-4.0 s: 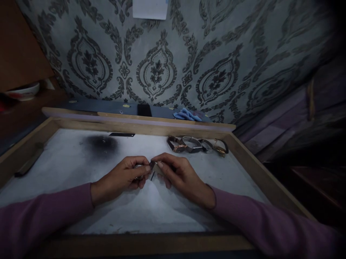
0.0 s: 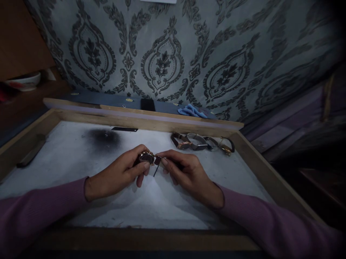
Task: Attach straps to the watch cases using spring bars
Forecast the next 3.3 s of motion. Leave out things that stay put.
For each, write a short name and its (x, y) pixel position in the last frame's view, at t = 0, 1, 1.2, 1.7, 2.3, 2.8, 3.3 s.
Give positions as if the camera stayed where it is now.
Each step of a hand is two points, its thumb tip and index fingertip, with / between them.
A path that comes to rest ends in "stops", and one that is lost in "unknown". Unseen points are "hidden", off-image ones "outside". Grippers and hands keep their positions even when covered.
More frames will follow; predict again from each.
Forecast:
left hand: (152, 163)/(150, 168) (153, 164)/(152, 166) (153, 164)/(154, 167) (152, 164)/(154, 165) (153, 164)/(154, 166) (155, 163)/(152, 167) (156, 172)/(152, 169)
right hand: (163, 161)/(153, 159) (163, 160)/(153, 159) (164, 160)/(153, 159) (165, 161)/(155, 159) (164, 161)/(155, 160) (162, 163)/(152, 162) (161, 167)/(152, 166)

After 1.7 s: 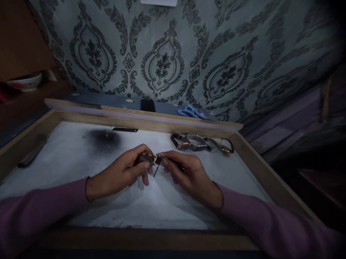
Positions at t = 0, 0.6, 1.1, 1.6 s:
left hand: (152, 164)/(155, 165) (153, 164)/(154, 166) (155, 163)/(152, 167) (156, 172)/(152, 169)
right hand: (165, 161)/(155, 159) (164, 161)/(155, 160) (162, 164)/(152, 162) (161, 167)/(152, 166)

